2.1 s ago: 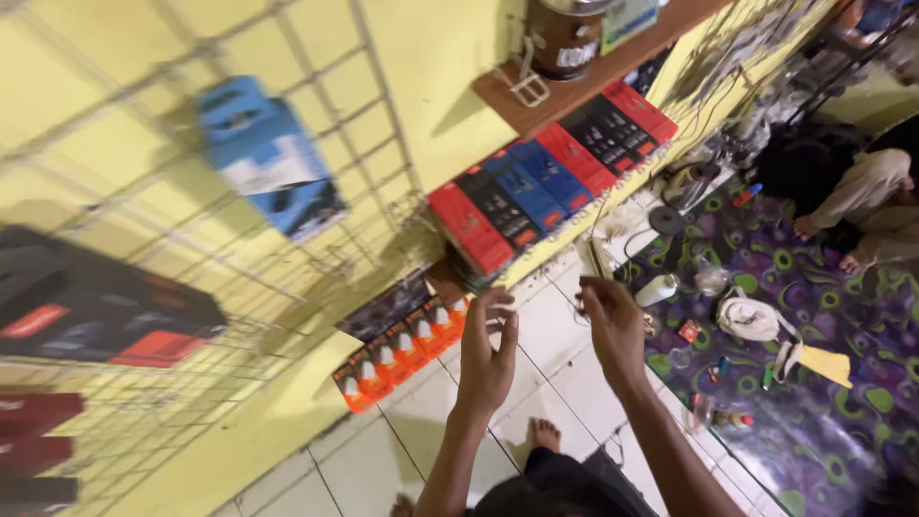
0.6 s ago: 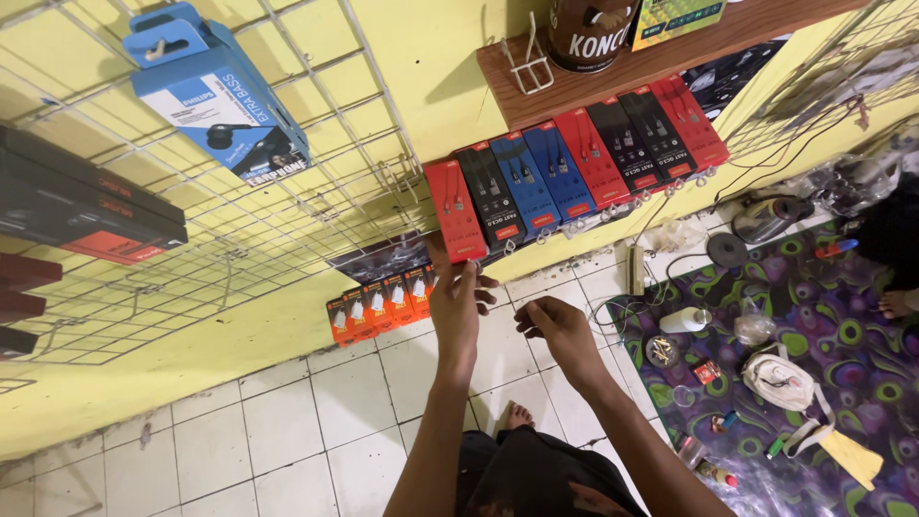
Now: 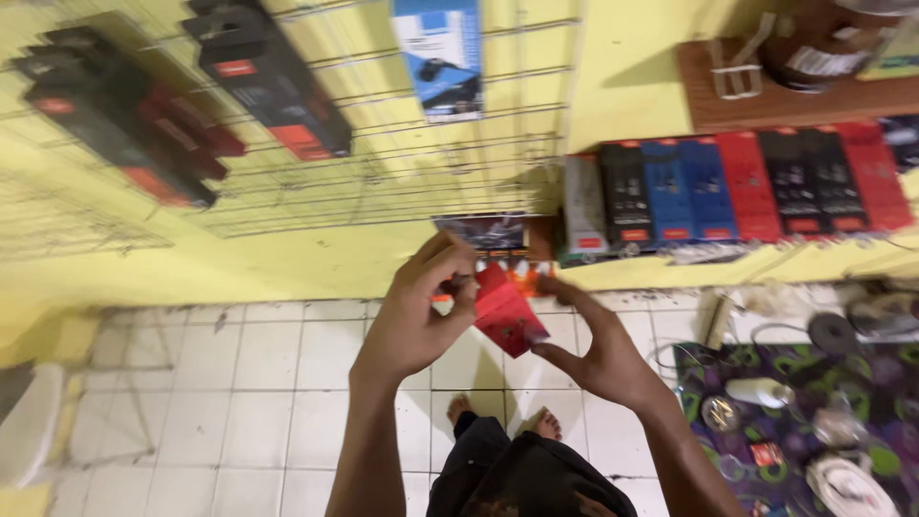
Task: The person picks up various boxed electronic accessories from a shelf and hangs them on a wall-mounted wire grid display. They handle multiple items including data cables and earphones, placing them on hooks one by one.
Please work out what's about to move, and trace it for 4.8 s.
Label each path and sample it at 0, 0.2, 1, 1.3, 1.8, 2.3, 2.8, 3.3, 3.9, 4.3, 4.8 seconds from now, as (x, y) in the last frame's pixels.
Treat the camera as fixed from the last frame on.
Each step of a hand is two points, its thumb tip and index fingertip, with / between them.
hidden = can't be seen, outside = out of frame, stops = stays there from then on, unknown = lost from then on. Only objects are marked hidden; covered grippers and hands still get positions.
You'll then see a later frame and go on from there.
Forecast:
red cable box: (505, 309) (464, 323) (66, 258) (0, 176) (39, 155) (39, 127) (51, 123) stops
red cable box: (876, 174) (876, 174) (876, 174) (876, 174) (876, 174) (876, 174) (876, 174) (876, 174) (876, 174) (876, 174) outside
left hand: (471, 294)/(461, 286) (430, 285)/(420, 280) outside outside outside outside (86, 245)/(82, 229) (410, 377)/(417, 366) (779, 373)/(784, 346) outside (909, 275)/(885, 245)
right hand: (536, 347)/(547, 274) (477, 369)/(477, 327) (131, 304)/(136, 268) (59, 227)/(71, 195) (90, 207)/(112, 181) (87, 178)/(111, 172) (172, 285)/(198, 271) (468, 431)/(477, 413) (820, 412)/(804, 393) outside/(895, 292) outside

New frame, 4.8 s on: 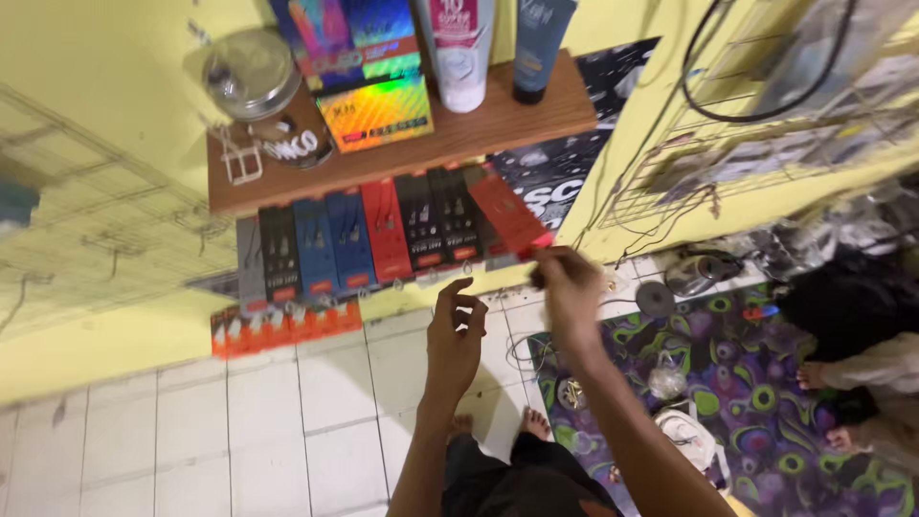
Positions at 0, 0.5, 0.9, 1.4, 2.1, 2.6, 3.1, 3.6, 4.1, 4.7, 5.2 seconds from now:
red cable box: (510, 213) (397, 366) (125, 515) outside outside outside outside outside stops
left hand: (482, 306)/(471, 280) (398, 403)/(386, 381) outside/(69, 501) outside outside outside outside outside (99, 490)/(131, 450) (363, 370)/(369, 294) (400, 333)/(378, 271)
right hand: (540, 257)/(531, 257) (408, 300)/(416, 298) (94, 424)/(104, 422) outside outside outside outside outside outside (434, 346)/(431, 339) (468, 250)/(462, 252)

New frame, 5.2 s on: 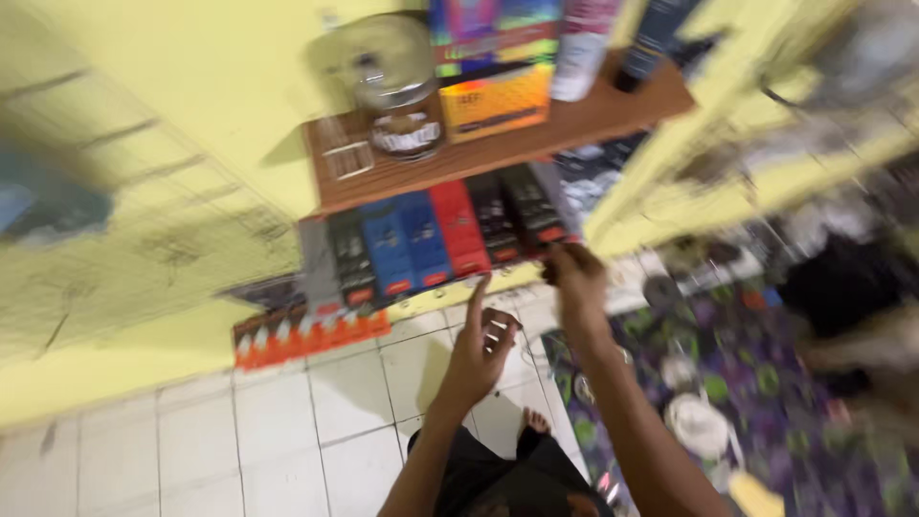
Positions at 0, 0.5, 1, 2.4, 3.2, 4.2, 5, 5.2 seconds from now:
black cable box: (533, 205) (493, 282) outside hidden hidden hidden hidden hidden
black cable box: (494, 217) (494, 217) (494, 217) (494, 217) (494, 217) (482, 200) (26, 411) outside
left hand: (513, 330)/(486, 274) (413, 397)/(386, 365) outside/(186, 506) unknown
right hand: (558, 249)/(549, 251) (567, 287)/(569, 298) outside/(220, 508) unknown

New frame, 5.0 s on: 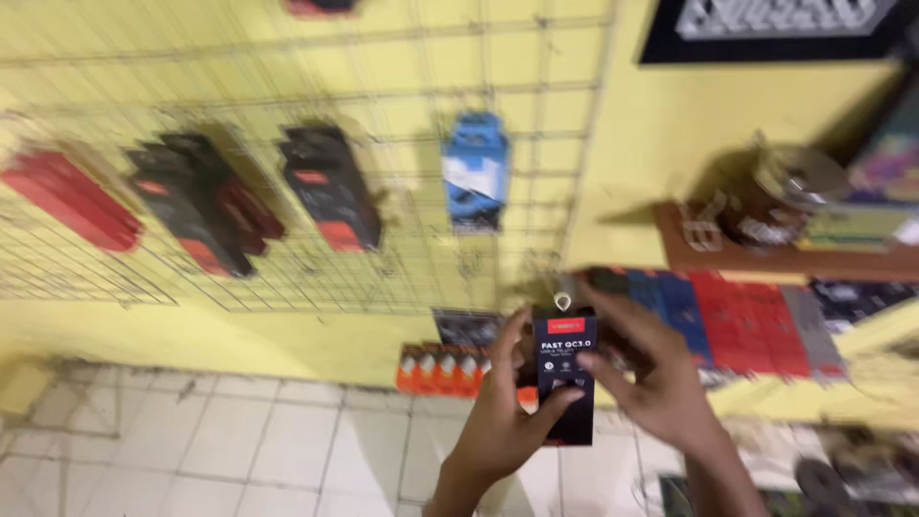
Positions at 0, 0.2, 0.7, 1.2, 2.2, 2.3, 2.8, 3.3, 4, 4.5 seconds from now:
black cable box: (564, 375) (333, 275) outside outside hidden hidden hidden hidden outside outside
red cable box: (722, 322) (722, 322) (722, 322) (722, 322) (722, 322) (765, 331) outside (643, 396) outside outside
left hand: (579, 393)/(529, 303) (484, 297)/(442, 197) outside outside (736, 420)/(743, 372) (738, 414)/(746, 368) (838, 478)/(830, 393) (615, 429)/(568, 337) outside outside
right hand: (582, 358)/(585, 294) (496, 264)/(508, 178) outside outside (746, 395)/(745, 397) (742, 394)/(742, 392) outside (651, 318)/(642, 295) outside outside

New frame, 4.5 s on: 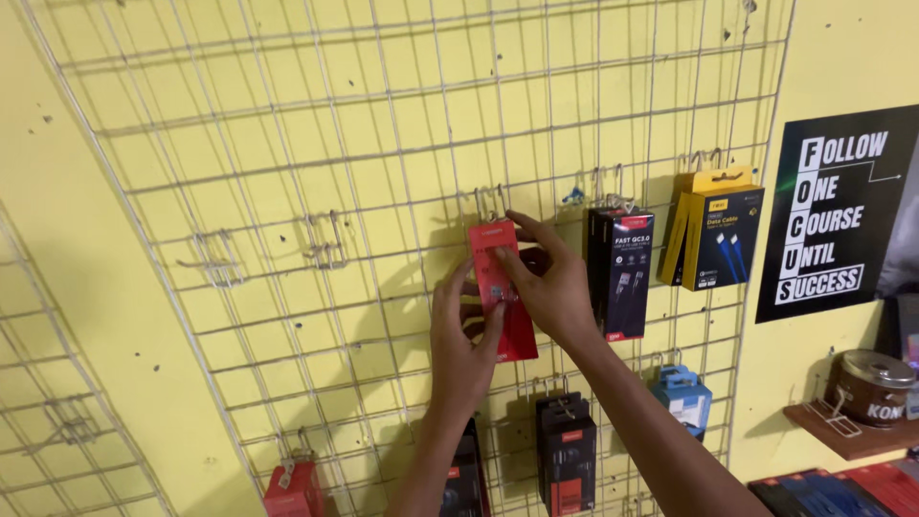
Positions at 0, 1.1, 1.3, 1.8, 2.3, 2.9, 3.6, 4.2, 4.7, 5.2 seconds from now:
red cable box: (503, 292) hidden hidden hidden hidden hidden (495, 313) stops
red cable box: outside outside outside outside outside outside (592, 385) (523, 271) (519, 278) (507, 335)
left hand: (501, 310)/(471, 263) outside outside outside outside outside (591, 406)/(551, 344) (522, 281)/(489, 228) (531, 345)/(480, 297) outside
right hand: (499, 255)/(509, 217) outside outside outside outside outside (587, 351)/(597, 281) (511, 230)/(521, 187) (536, 317)/(572, 242) outside

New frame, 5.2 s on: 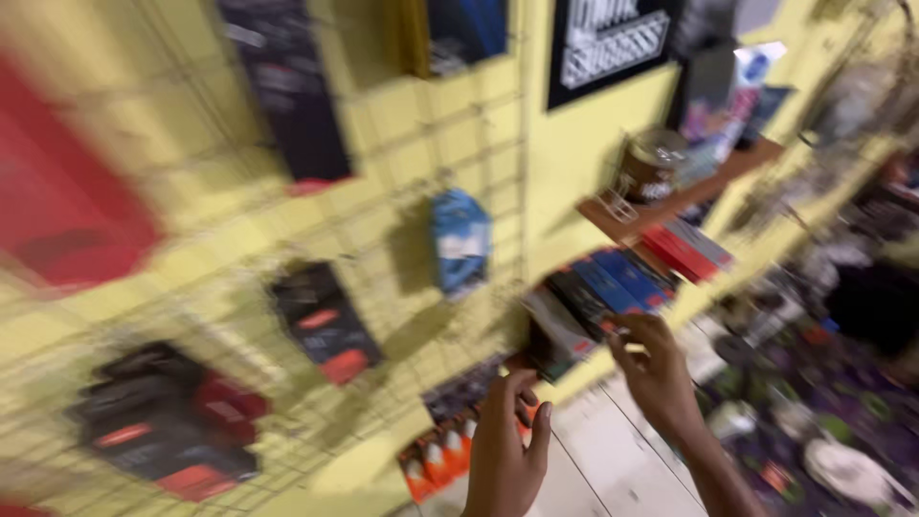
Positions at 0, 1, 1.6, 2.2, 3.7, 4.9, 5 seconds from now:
red cable box: (679, 254) (697, 297) (528, 435) outside hidden hidden hidden
left hand: (550, 403)/(533, 373) (663, 384)/(652, 372) (523, 465)/(467, 396) outside (632, 442)/(618, 416) (695, 342)/(670, 318) (698, 346)/(669, 322)
right hand: (613, 340)/(610, 321) (743, 320)/(735, 321) (530, 429)/(521, 359) outside (696, 406)/(687, 397) (671, 323)/(667, 341) (660, 316)/(653, 339)

